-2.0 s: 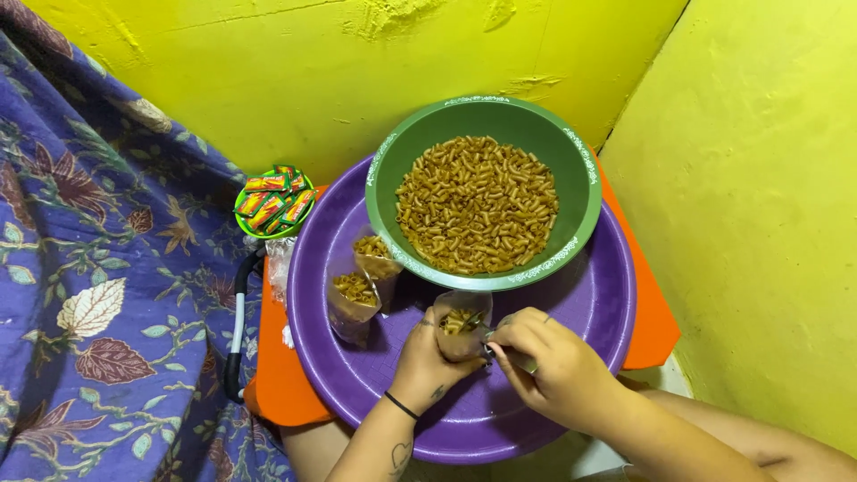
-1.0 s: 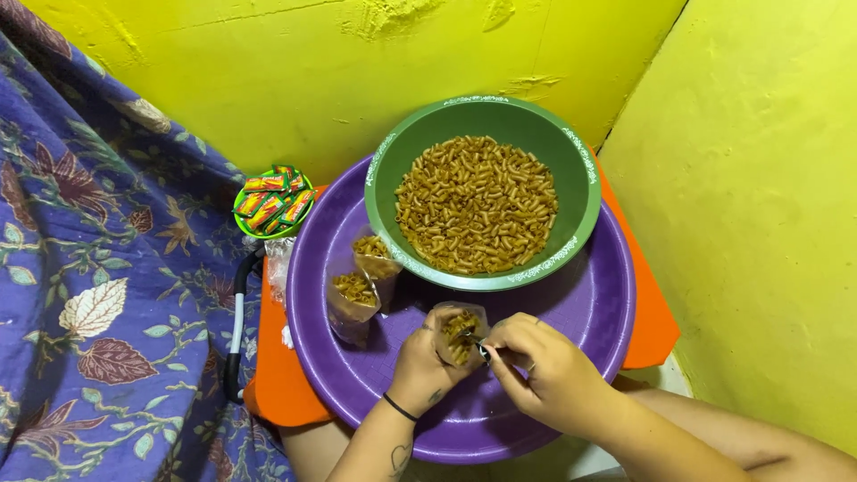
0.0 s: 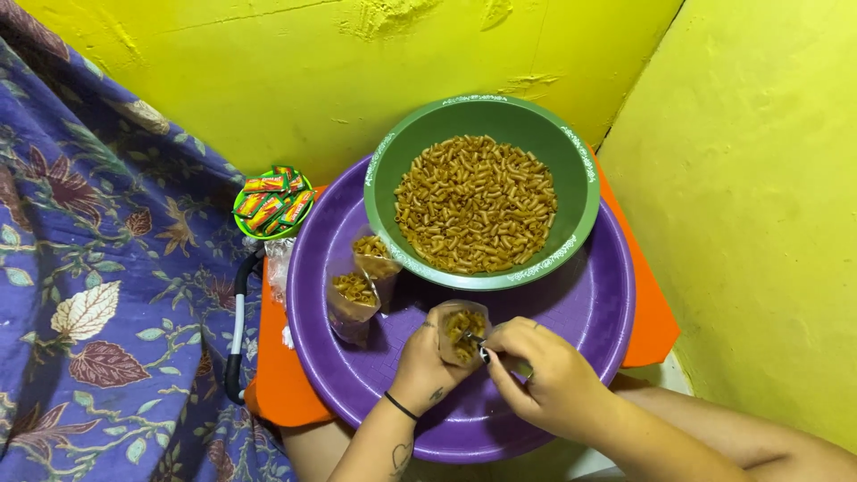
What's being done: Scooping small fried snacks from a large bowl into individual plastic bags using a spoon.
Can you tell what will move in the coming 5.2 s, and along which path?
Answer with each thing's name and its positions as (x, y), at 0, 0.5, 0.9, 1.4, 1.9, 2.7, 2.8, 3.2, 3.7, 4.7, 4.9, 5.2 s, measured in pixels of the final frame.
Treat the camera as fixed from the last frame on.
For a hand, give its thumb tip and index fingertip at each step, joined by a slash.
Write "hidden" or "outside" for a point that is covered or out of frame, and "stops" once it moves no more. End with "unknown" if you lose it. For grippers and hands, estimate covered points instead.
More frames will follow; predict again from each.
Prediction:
metal spoon: (483, 347) (493, 334) (482, 339) (493, 332) (485, 342) (496, 218) (488, 213) (471, 221) (496, 236) (478, 350) (475, 353) (493, 339)
right hand: (494, 362)/(485, 350) (507, 354)/(499, 342) (496, 357)/(489, 345) (509, 350)/(504, 344) (497, 358)/(492, 350) (520, 206)/(514, 206) (506, 202)/(502, 199) (489, 207)/(483, 208) (525, 208)/(517, 209) (490, 363)/(486, 354) (487, 366)/(484, 361) (505, 358)/(503, 353)

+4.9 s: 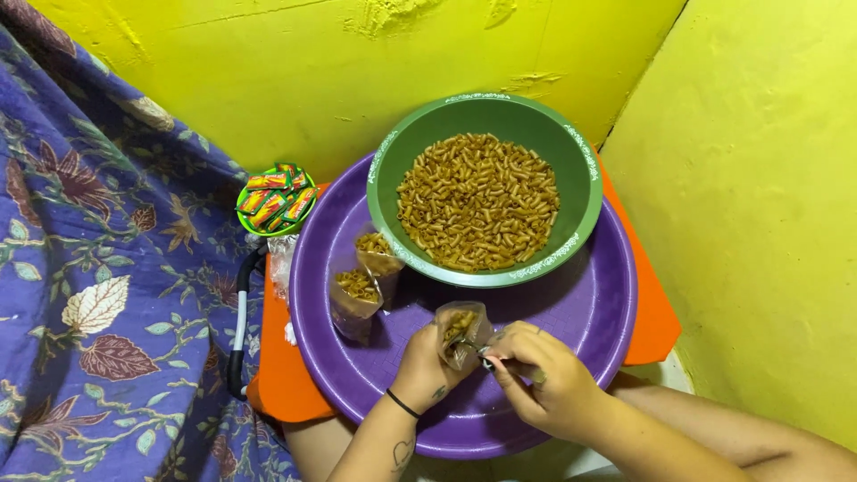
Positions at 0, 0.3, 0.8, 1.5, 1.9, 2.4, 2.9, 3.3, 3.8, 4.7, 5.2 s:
metal spoon: (482, 351) (501, 337) (489, 349) (501, 340) (489, 346) (499, 341) (506, 337) (534, 250) (492, 218) (529, 270) (506, 337)
left hand: (479, 360)/(472, 323) (482, 361)/(472, 327) (482, 361)/(484, 324) (490, 359)/(474, 323) (494, 365)/(474, 318) (489, 362)/(475, 328) (492, 369)/(478, 325) (492, 376)/(471, 319) (492, 377)/(467, 316) (495, 375)/(463, 317) (489, 368)/(472, 323)
right hand: (494, 364)/(491, 359) (512, 356)/(510, 351) (503, 365)/(499, 356) (517, 359)/(514, 350) (501, 359)/(498, 352) (515, 360)/(511, 350) (517, 354)/(513, 347) (561, 234)/(559, 248) (507, 207)/(502, 206) (557, 257)/(552, 250) (528, 358)/(520, 346)

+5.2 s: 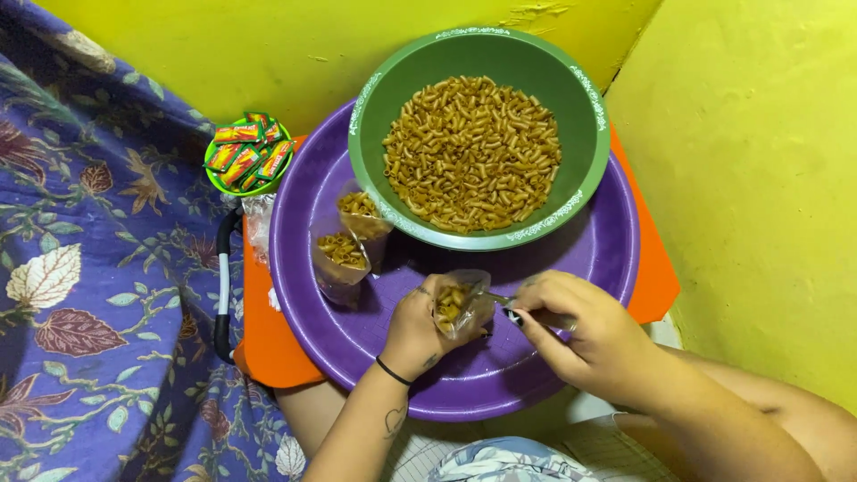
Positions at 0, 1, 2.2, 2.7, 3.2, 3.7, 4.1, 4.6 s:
metal spoon: (502, 301) (489, 320) (516, 306) (498, 309) (500, 316) (490, 317) (488, 316) (498, 311)
left hand: (482, 330)/(464, 284) (486, 341)/(463, 281) (482, 334)/(462, 283) (490, 342)/(460, 272) (492, 349)/(462, 271) (491, 350)/(450, 261) (485, 339)/(466, 277) (485, 331)/(471, 284)
right hand: (525, 323)/(517, 311) (504, 333)/(501, 324) (534, 329)/(532, 321) (514, 324)/(511, 320) (516, 331)/(513, 324) (506, 336)/(502, 330) (505, 334)/(501, 326) (520, 331)/(516, 327)

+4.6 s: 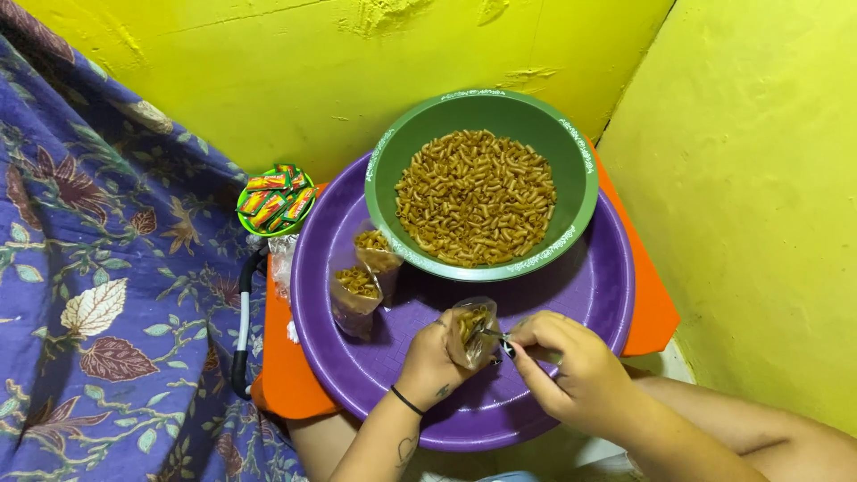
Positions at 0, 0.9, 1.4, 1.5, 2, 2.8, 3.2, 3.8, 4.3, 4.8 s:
metal spoon: (499, 337) (505, 346) (504, 343) (515, 337) (499, 344) (498, 340) (496, 349) (525, 248) (507, 210) (502, 216)
left hand: (491, 361)/(476, 317) (490, 364)/(464, 305) (493, 364)/(474, 316) (493, 364)/(478, 320) (493, 361)/(478, 316) (492, 361)/(475, 322) (487, 370)/(471, 318) (483, 357)/(468, 322) (486, 352)/(444, 316) (493, 360)/(443, 315)
right hand: (520, 355)/(515, 351) (522, 363)/(518, 357) (523, 355)/(520, 351) (534, 353)/(532, 349) (516, 360)/(511, 354) (517, 357)/(509, 349) (511, 364)/(505, 359) (555, 255)/(553, 251) (530, 197)/(528, 195) (532, 193)/(528, 190)

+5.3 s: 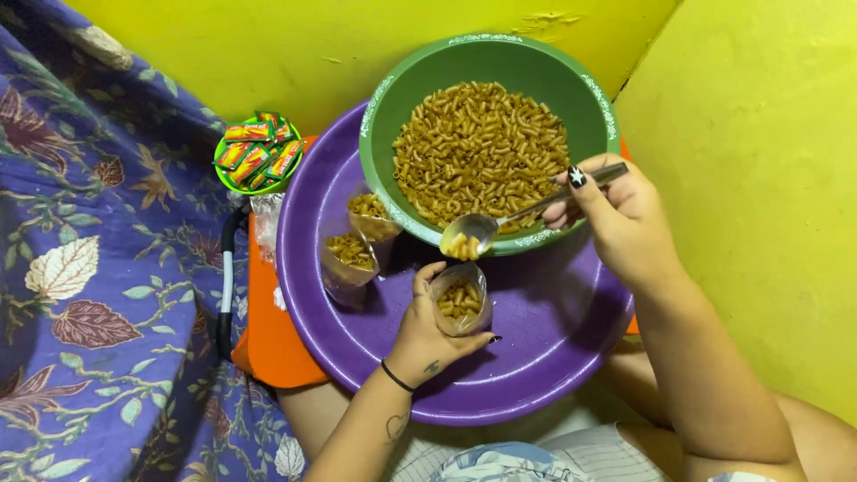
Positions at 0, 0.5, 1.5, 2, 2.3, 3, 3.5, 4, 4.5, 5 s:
metal spoon: (530, 210) (520, 276) (508, 312) (500, 311) (500, 311) (516, 306) (509, 309) (516, 309) (504, 321) (503, 317)
left hand: (488, 341)/(441, 266) (493, 336)/(461, 281) (487, 332)/(464, 277) (491, 334)/(474, 281) (496, 342)/(473, 271) (491, 338)/(476, 279) (488, 337)/(468, 284) (486, 332)/(467, 278) (489, 331)/(473, 285) (483, 331)/(466, 280)
right hand: (580, 174)/(566, 178) (553, 283)/(541, 278) (523, 332)/(519, 321) (520, 331)/(516, 322) (515, 328)/(510, 322) (535, 327)/(533, 322) (524, 329)/(523, 322) (533, 330)/(530, 323) (521, 337)/(518, 333) (523, 335)/(521, 331)

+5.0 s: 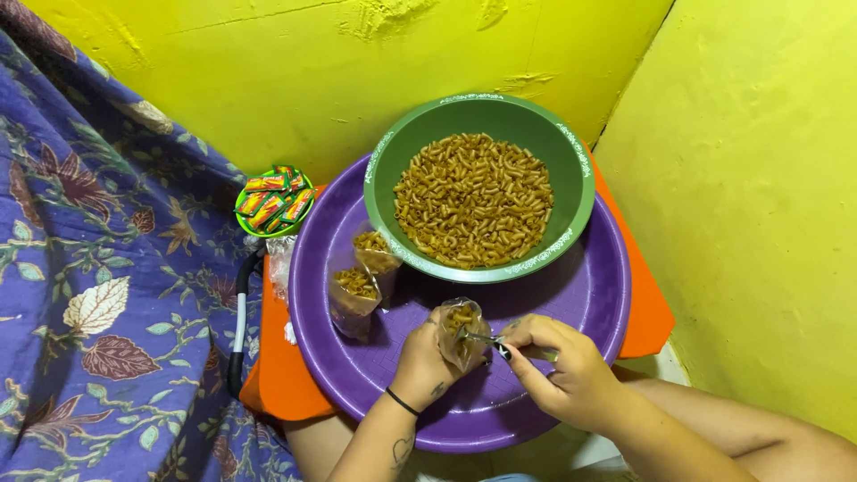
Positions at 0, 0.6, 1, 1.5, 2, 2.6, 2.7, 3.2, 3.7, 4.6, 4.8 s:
metal spoon: (494, 341) (523, 303) (525, 187) (493, 197) (517, 228) (503, 315) (493, 333) (531, 308) (469, 314) (522, 346) hidden
left hand: (481, 361)/(463, 312) (484, 368)/(462, 310) (483, 359)/(464, 314) (483, 361)/(464, 318) (488, 360)/(461, 310) (483, 350)/(462, 312) (477, 354)/(464, 309) (477, 355)/(460, 311) (469, 354)/(454, 312) (436, 357)/(437, 343) (447, 359)/(448, 354)
right hand: (514, 357)/(511, 353) (546, 320)/(544, 309) (551, 191)/(541, 175) (521, 184)/(512, 176) (559, 201)/(545, 201) (529, 327)/(515, 323) (515, 359)/(497, 345) (564, 327)/(558, 311) (483, 324)/(462, 306) (502, 361)/(496, 341) (497, 352)/(481, 330)

